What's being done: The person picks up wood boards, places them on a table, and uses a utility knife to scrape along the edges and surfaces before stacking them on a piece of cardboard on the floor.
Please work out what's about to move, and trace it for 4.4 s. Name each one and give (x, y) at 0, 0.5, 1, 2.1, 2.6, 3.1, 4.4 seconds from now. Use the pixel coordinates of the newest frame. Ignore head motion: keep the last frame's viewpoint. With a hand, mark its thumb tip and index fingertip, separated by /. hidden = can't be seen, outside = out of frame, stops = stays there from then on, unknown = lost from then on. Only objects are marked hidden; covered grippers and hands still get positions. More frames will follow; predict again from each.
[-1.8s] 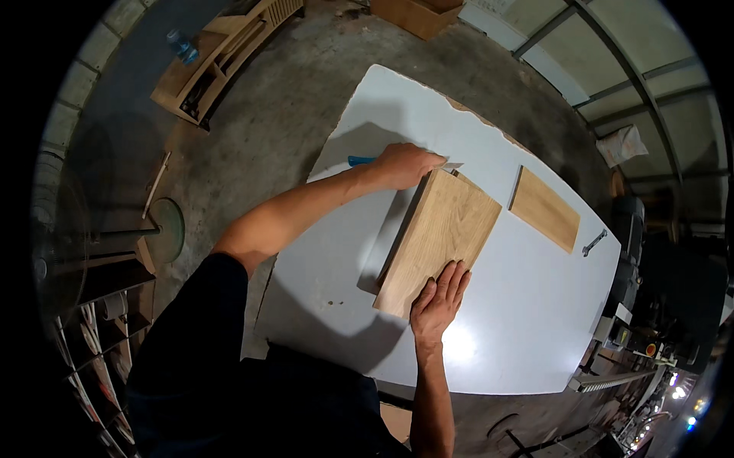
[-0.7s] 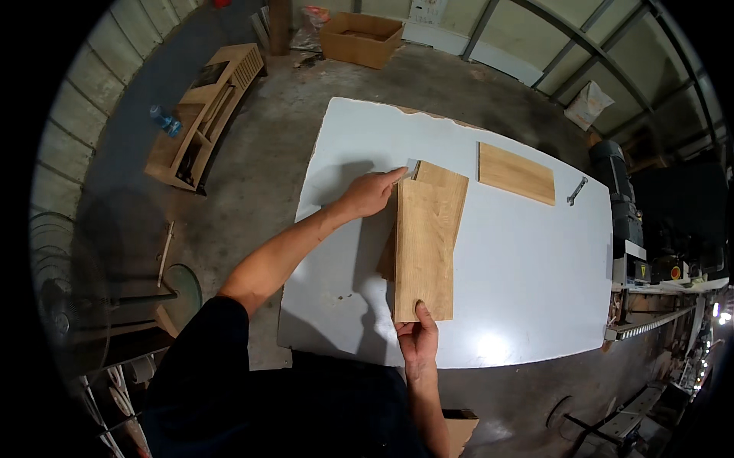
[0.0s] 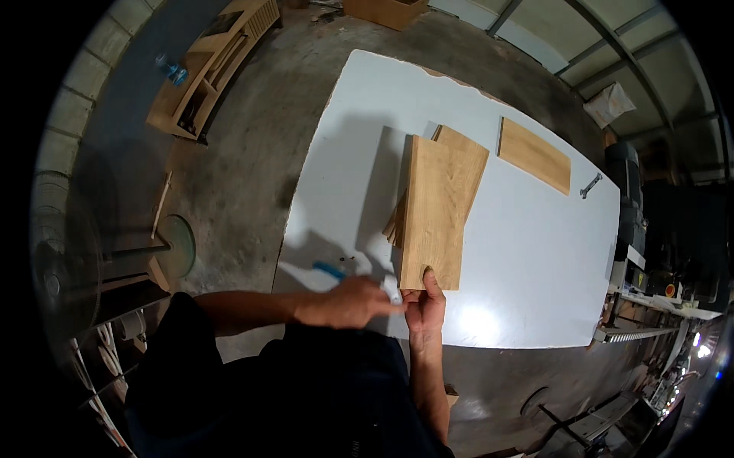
blue utility knife: (358, 283) (376, 242) (388, 273) (489, 263) (486, 270) (355, 262) (378, 331)
wood board: (435, 213) (453, 223) (474, 249) (513, 313) (519, 306) (523, 296) (506, 350)
left hand: (377, 308)/(405, 309) (411, 249)/(432, 237) (410, 279)/(446, 271) (513, 255)/(501, 257) (500, 266)/(532, 259) (367, 270)/(389, 267) (485, 340)/(494, 331)
right hand: (431, 273)/(427, 257) (434, 296)/(444, 271) (437, 327)/(455, 305) (462, 373)/(477, 348) (476, 373)/(489, 343) (488, 354)/(494, 334) (518, 371)/(508, 361)

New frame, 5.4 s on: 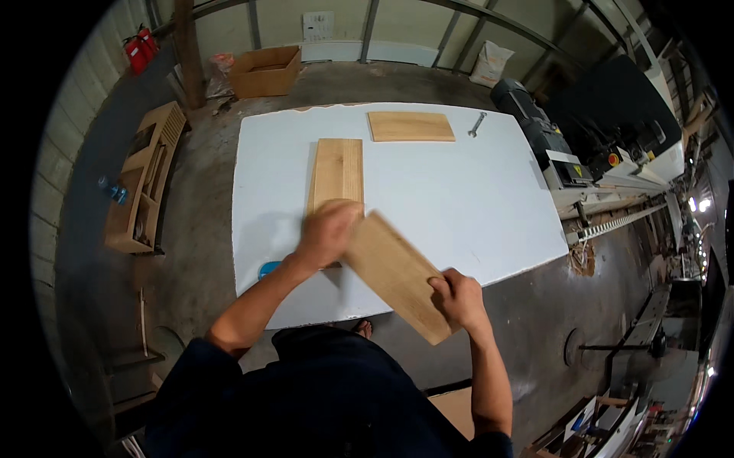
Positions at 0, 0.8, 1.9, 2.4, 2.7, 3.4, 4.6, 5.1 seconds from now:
blue utility knife: (273, 268) (340, 196) (346, 215) (344, 300) (350, 251) (355, 173) (358, 190) (340, 219)
wood board: (399, 275) (409, 259) (417, 261) (447, 233) (426, 245) (430, 258) (424, 264) (415, 258)
left hand: (349, 221)/(358, 208) (361, 199)/(368, 179) (372, 217)/(397, 203) (372, 322)/(399, 316) (389, 267)/(414, 262) (400, 190)/(425, 183) (399, 198)/(402, 190) (379, 217)/(380, 223)
right hand: (429, 282)/(440, 283) (435, 281)/(431, 290) (443, 285)/(436, 288) (470, 260)/(461, 267) (454, 272)/(445, 276) (455, 291)/(446, 291) (448, 293)/(440, 291) (446, 278)/(439, 287)

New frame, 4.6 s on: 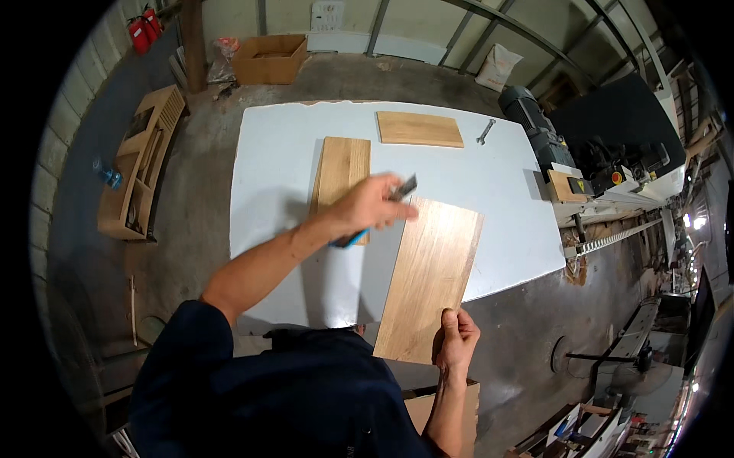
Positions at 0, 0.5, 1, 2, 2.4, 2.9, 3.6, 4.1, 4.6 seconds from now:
blue utility knife: (378, 213) (356, 237) (300, 228) (300, 212) (323, 237) (316, 250) (293, 208) (297, 209) (282, 334)
wood board: (430, 281) (418, 270) (432, 252) stops
two-tone wood board: (343, 180) (343, 180) (336, 191) (351, 195) (358, 265) (361, 231) (342, 244) stops
left hand: (410, 211)/(411, 202) (385, 227)/(384, 232) (322, 222)/(309, 220) (339, 207)/(335, 195) (344, 258)/(328, 250) (342, 233)/(343, 239) (315, 199)/(324, 187) (317, 210)/(334, 206) (303, 336)/(320, 333)
right hand: (450, 308)/(441, 305) (446, 289)/(438, 299) (425, 251)/(435, 239) (405, 222)/(402, 222) (409, 229)/(406, 222) (385, 249)/(384, 250) (372, 255)/(366, 259) stops

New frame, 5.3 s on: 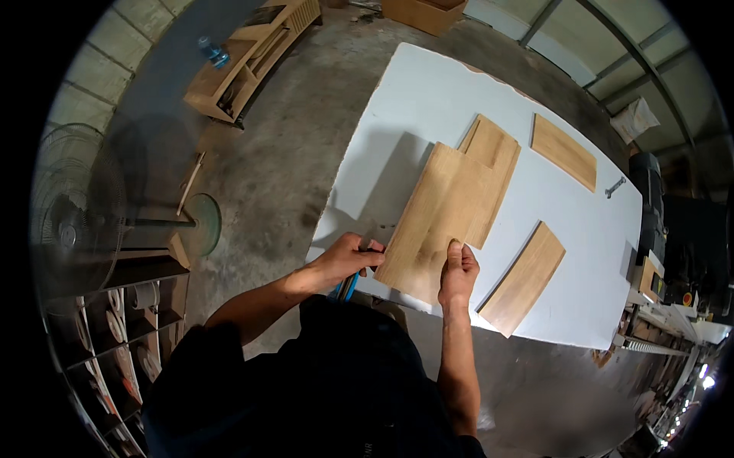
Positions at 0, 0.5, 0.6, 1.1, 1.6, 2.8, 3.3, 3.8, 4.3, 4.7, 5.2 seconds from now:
blue utility knife: (353, 273) (303, 293) (295, 294) (289, 245) (304, 248) (304, 247) (304, 246) (305, 245) (310, 229) (318, 206) (335, 159)
two-tone wood board: (435, 223) (378, 185) (375, 185) (372, 183) (372, 182) hidden hidden hidden (369, 182) stops
left hand: (383, 261)/(386, 258) (312, 297)/(315, 289) (297, 278)/(303, 270) (303, 244)/(308, 220) (313, 251)/(319, 229) (311, 252)/(319, 230) (312, 247)/(320, 226) (313, 249)/(322, 227) (319, 233)/(327, 213) (326, 210)/(335, 191) (345, 161)/(356, 146)
right hand: (452, 243)/(443, 247) (393, 205)/(406, 194) (386, 212)/(405, 197) (367, 213)/(392, 198) (369, 211)/(393, 197) unknown

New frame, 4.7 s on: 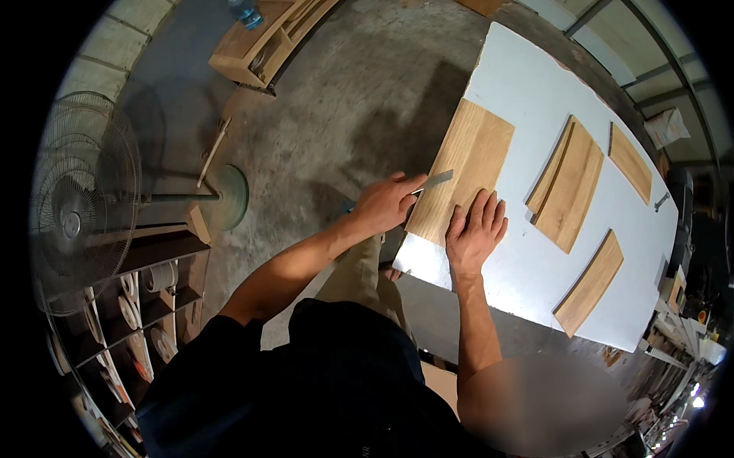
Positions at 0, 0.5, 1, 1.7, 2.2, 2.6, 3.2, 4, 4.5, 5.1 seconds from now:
blue utility knife: (400, 194) (420, 140) (431, 101) (367, 233) (424, 112) (378, 224) (394, 184) (432, 105) (441, 91) (388, 149)
two-tone wood board: (461, 172) (462, 173) (462, 177) (463, 176) (463, 179) (466, 176) (465, 181) (465, 168) (502, 156) (448, 181)
left hand: (411, 198)/(421, 177) (433, 143)/(445, 127) (443, 104)/(448, 91) (375, 258)/(396, 265) (442, 120)/(466, 118) (391, 238)/(424, 230) (410, 200)/(442, 206) (457, 111)/(453, 113) (461, 114)/(488, 116) (399, 149)/(411, 135)
right hand: (460, 208)/(486, 192) (459, 212)/(483, 196) (457, 218)/(482, 201) (460, 218)/(484, 200) (464, 220)/(486, 201) (464, 219)/(486, 201) (462, 224)/(484, 205) (465, 208)/(503, 195) (512, 183)/(524, 175) (468, 170)/(487, 170)

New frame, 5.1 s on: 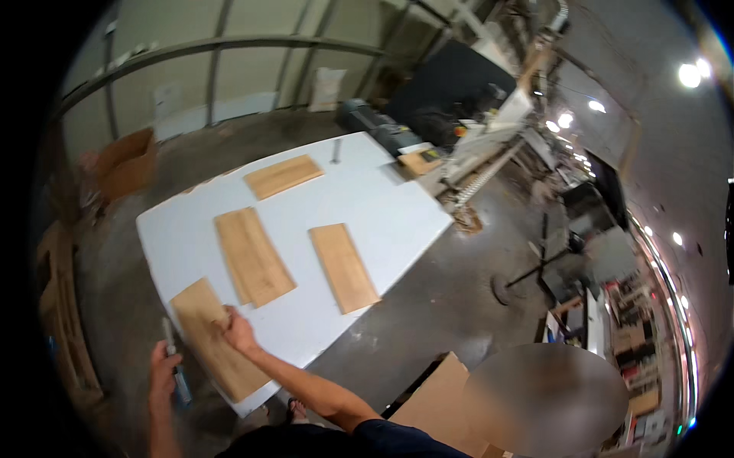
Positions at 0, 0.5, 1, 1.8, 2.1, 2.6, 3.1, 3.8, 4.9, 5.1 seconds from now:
blue utility knife: (175, 362) (202, 375) (219, 401) (196, 368) (159, 315) (173, 340) (211, 399) (213, 403) (209, 381) (214, 395)
left hand: (179, 355)/(175, 341) (204, 365)/(196, 356) (229, 392)/(222, 385) (207, 364)/(207, 340) (166, 303)/(167, 284) (183, 329)/(188, 312) (226, 402)/(236, 380) (234, 406)/(241, 391) (218, 372)/(218, 368) (215, 380)/(208, 372)
right hand: (216, 321)/(226, 305) (234, 343)/(236, 317) (229, 345)/(230, 319) (231, 345)/(232, 320) (231, 348)/(232, 322) (234, 349)/(233, 323) (235, 349)/(234, 323) (235, 346)/(233, 320) (234, 313)/(232, 309) (236, 315)/(237, 300)

